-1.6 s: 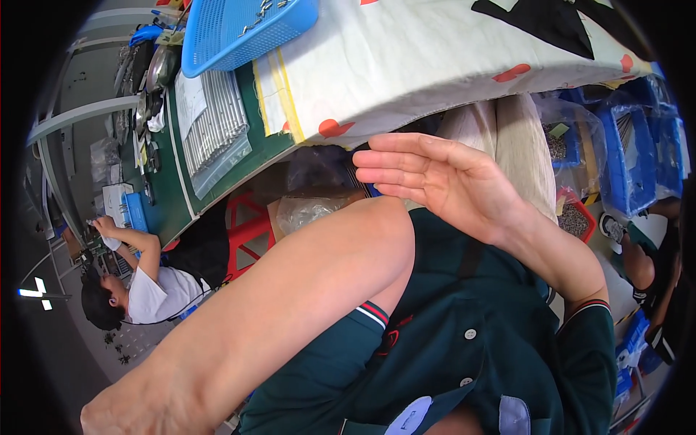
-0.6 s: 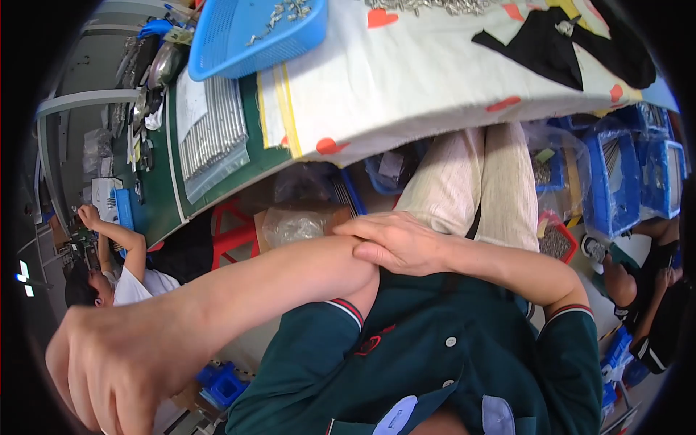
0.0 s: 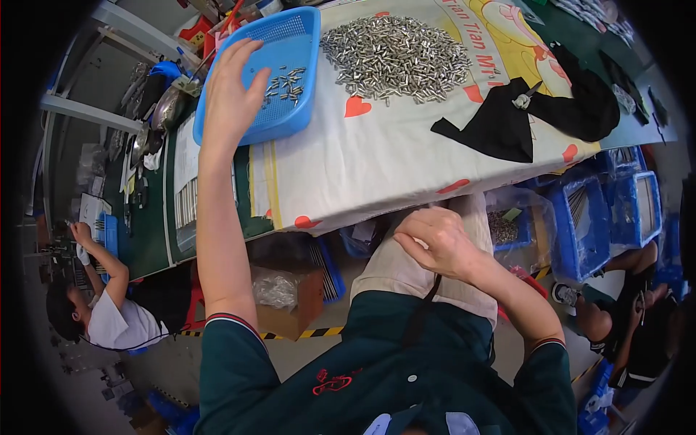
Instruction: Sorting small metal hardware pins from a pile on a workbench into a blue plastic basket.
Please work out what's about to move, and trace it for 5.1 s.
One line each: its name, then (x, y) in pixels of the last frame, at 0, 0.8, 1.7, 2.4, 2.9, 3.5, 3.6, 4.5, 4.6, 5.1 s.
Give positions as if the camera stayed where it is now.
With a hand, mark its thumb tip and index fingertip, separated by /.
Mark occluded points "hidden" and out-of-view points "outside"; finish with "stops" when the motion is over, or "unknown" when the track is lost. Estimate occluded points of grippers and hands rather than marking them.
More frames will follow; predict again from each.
left hand: (259, 68)/(260, 48) (393, 113)/(394, 106) (374, 102)/(373, 97) (388, 110)/(391, 106) (381, 111)/(385, 106) (384, 117)/(388, 112) (383, 119)/(387, 115) (397, 89)/(400, 83) stops
right hand: (400, 235)/(404, 233) (423, 111)/(423, 107) (419, 122)/(414, 119) (455, 114)/(458, 110) (445, 114)/(448, 111) (439, 115)/(436, 112) (435, 117)/(429, 114) (410, 96)/(409, 87) stops

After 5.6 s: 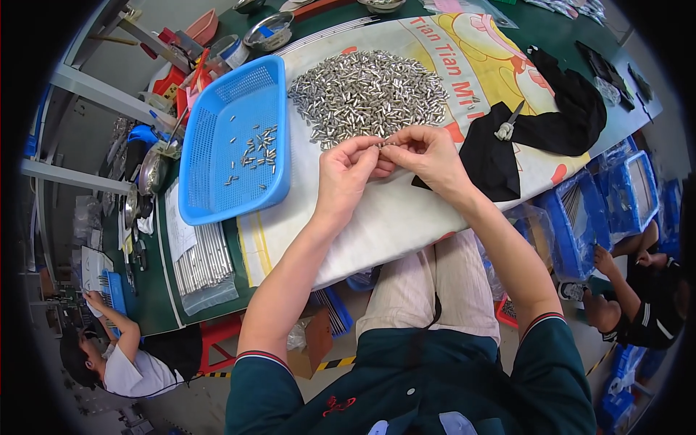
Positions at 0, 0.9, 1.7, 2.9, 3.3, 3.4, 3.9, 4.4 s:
bunch of small metal pins: (383, 142) (382, 147) (385, 147) (383, 154) (383, 155) (382, 156) stops
left hand: (373, 147)/(381, 142) (373, 150)/(383, 147) (375, 152)/(384, 146) (370, 150)/(381, 155) (367, 152)/(383, 154) stops

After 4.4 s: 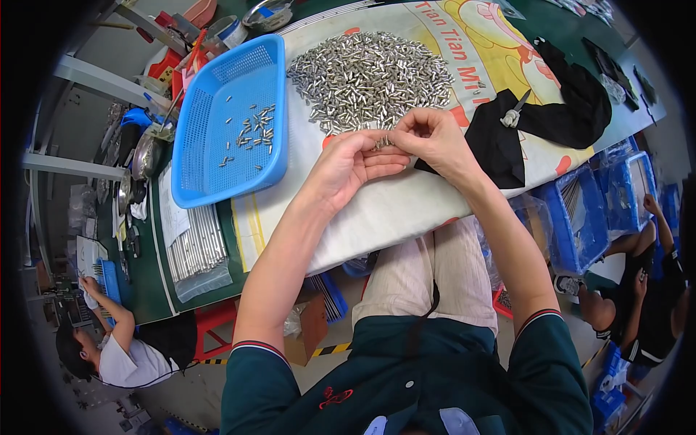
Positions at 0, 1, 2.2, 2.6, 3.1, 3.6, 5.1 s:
bunch of small metal pins: (383, 141) (382, 136) hidden hidden (370, 140) (366, 131) hidden
small metal pin: hidden hidden (386, 128) (386, 124) (470, 88) hidden hidden
left hand: (368, 139)/(390, 137) (367, 126)/(390, 124) (376, 127)/(384, 134) (378, 126)/(384, 133) (360, 123)/(378, 126) (369, 129)/(383, 119) (311, 187)/(319, 170)
right hand: (390, 134)/(393, 138) (397, 129)/(399, 121) (393, 129)/(390, 124) (394, 127)/(388, 119) (475, 89)/(473, 85) (418, 98)/(412, 91) (392, 155)/(392, 151)

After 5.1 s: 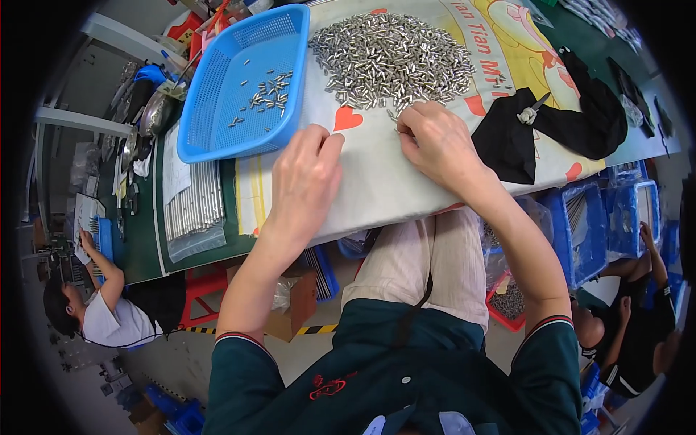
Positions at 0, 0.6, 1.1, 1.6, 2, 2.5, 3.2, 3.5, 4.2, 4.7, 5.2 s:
left hand: (317, 153)/(328, 137) (351, 112)/(346, 108) (345, 119)/(340, 115) (336, 122)/(342, 114) (334, 127)/(330, 123) (339, 110)/(330, 111) (357, 102)/(359, 95) (385, 86)/(386, 76) (385, 87)/(390, 72) (386, 94)/(391, 88) (384, 95)/(392, 91)
right hand: (404, 133)/(405, 129) (408, 131)/(408, 125) (404, 119)/(402, 115) (416, 119)/(409, 117) (428, 131)/(421, 130) (424, 135)/(415, 132) (414, 108)/(412, 104) (400, 87)/(397, 77) (399, 88)/(400, 80) (397, 97)/(398, 95) (394, 100)/(401, 99)

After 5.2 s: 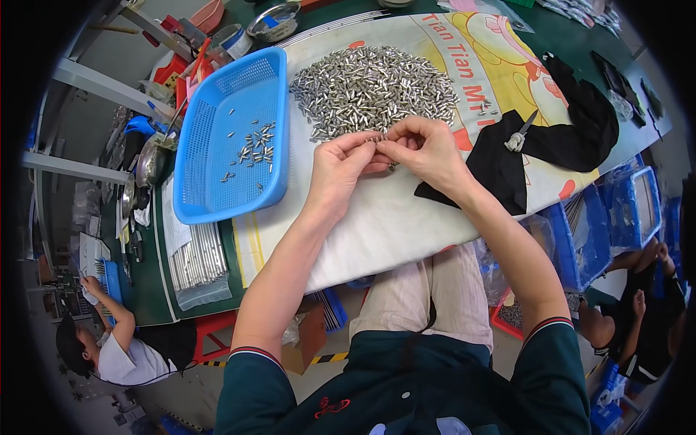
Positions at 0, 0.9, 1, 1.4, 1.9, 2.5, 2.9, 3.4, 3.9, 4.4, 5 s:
bunch of small metal pins: (377, 138) (376, 139) (376, 140) (377, 143) (377, 145) (379, 148) (374, 150) (375, 151) (369, 150) (364, 149) (362, 145)
small metal pin: hidden hidden hidden hidden hidden hidden hidden hidden (375, 143) (449, 94) hidden
left hand: (369, 142)/(377, 135) (373, 144)/(379, 136) (371, 144)/(379, 136) (362, 138)/(374, 141) (363, 142)/(375, 145) (365, 139)/(376, 147) (366, 138)/(371, 150) (366, 139)/(373, 150) (365, 140)/(376, 151) (359, 139)/(375, 141) (354, 140)/(370, 135)
right hand: (379, 147)/(387, 144) (385, 146)/(388, 141) (384, 146)/(388, 142) (383, 142)/(387, 143) (388, 139)/(384, 142) (383, 148)/(382, 146) (381, 152)/(378, 147) (381, 152)/(381, 147) (384, 147)/(387, 142) (451, 101)/(453, 93) (385, 136)/(379, 130)

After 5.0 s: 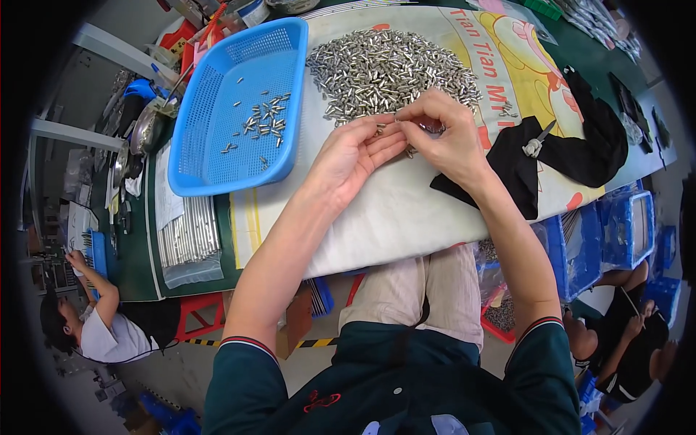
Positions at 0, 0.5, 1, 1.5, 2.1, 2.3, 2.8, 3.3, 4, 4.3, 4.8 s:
left hand: (372, 123)/(389, 120) (378, 124)/(397, 121) (377, 119)/(394, 117) (375, 119)/(397, 120) (336, 91)/(410, 118) (335, 91)/(416, 118) (348, 91)/(422, 119) (386, 117)/(389, 126) (385, 118)/(390, 128) (311, 93)/(307, 96) (354, 149)/(349, 147)
right hand: (407, 123)/(401, 116) (395, 136)/(395, 129) (473, 90)/(476, 85) (413, 119)/(418, 117) (398, 134)/(400, 127) (390, 140)/(398, 129) (395, 133)/(400, 124) (402, 125)/(397, 121) (402, 122)/(396, 120) (425, 105)/(420, 102) (412, 154)/(415, 149)

